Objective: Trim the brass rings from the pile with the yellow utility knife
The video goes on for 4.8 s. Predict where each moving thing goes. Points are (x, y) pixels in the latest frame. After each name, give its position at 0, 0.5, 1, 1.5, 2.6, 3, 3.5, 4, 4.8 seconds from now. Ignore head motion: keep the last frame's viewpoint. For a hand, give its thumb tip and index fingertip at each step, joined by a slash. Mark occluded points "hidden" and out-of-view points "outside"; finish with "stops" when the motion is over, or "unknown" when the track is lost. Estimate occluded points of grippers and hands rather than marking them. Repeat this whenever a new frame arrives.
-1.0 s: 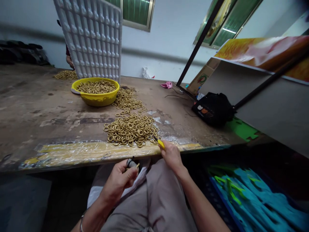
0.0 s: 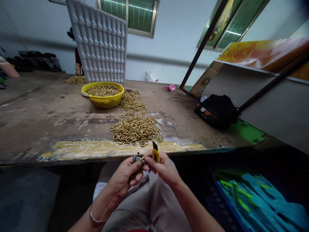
yellow utility knife: (156, 154) (149, 165) (163, 148) (162, 136) (148, 164) (167, 138) (164, 137) (155, 153) (153, 148)
brass ring: (143, 159) (141, 159) (141, 165) (129, 169) hidden hidden hidden hidden hidden
brass ring: hidden hidden hidden hidden (141, 157) (137, 167) hidden hidden hidden
left hand: (142, 163)/(144, 166) (142, 162)/(141, 168) (142, 168)/(137, 174) (136, 155)/(137, 161) (143, 160)/(140, 166) (137, 171)/(135, 171) (140, 159)/(139, 162) (145, 162)/(145, 164) (141, 162)/(138, 168)
right hand: (145, 158)/(145, 162) (156, 168)/(148, 166) (165, 149)/(163, 150) (161, 138)/(162, 141) (156, 166)/(148, 166) (167, 140)/(167, 142) (159, 141)/(158, 143) (147, 159)/(147, 163) (161, 153)/(157, 153)

